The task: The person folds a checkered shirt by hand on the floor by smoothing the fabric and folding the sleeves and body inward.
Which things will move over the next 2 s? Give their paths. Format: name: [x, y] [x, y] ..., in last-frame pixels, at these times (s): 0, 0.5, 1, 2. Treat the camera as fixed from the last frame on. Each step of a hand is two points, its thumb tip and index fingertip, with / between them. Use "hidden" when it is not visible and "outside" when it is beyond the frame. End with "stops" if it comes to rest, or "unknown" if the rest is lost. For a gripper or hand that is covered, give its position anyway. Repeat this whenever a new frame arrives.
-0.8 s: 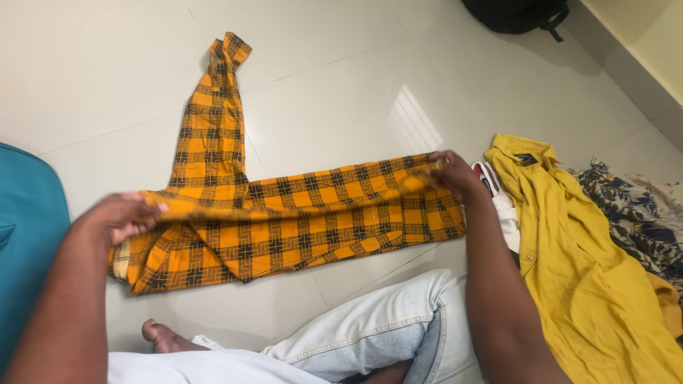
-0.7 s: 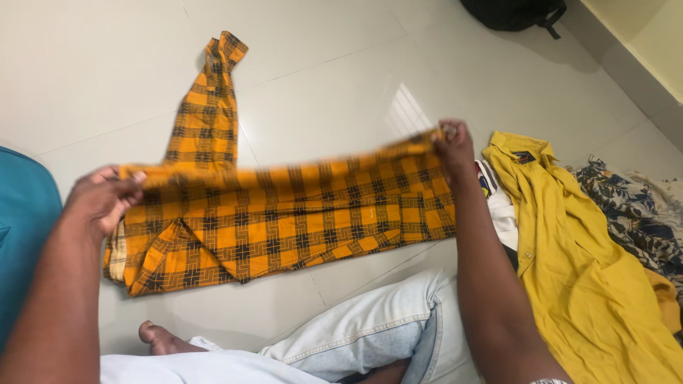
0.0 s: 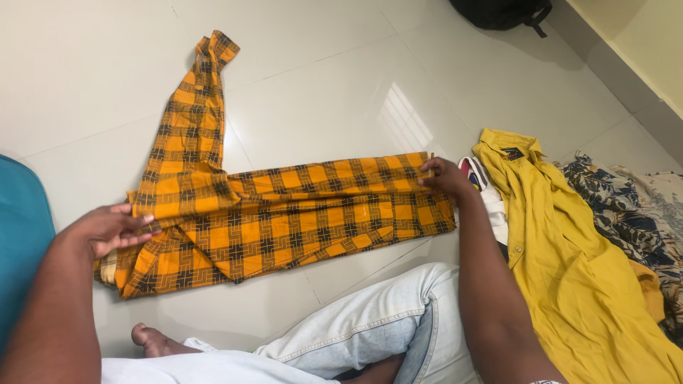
right hand: [421, 179]/[425, 169] [435, 153]/[437, 141] [431, 145]/[444, 128] [423, 184]/[430, 163]

